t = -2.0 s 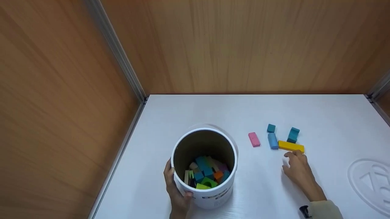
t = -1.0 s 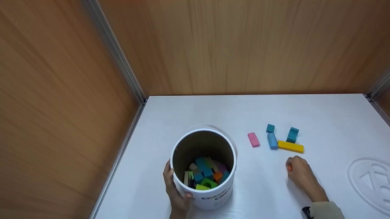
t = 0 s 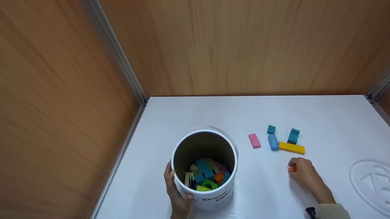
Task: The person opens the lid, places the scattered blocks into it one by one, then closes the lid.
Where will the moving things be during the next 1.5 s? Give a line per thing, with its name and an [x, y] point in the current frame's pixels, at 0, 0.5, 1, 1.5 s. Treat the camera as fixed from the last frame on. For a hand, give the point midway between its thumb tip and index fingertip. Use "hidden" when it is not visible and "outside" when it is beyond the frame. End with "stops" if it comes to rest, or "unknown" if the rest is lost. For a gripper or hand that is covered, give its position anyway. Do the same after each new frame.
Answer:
orange cylinder block: [292, 168] [290, 167] [288, 162] [281, 156]
right hand: [287, 171] [283, 169] [280, 164] [273, 158]

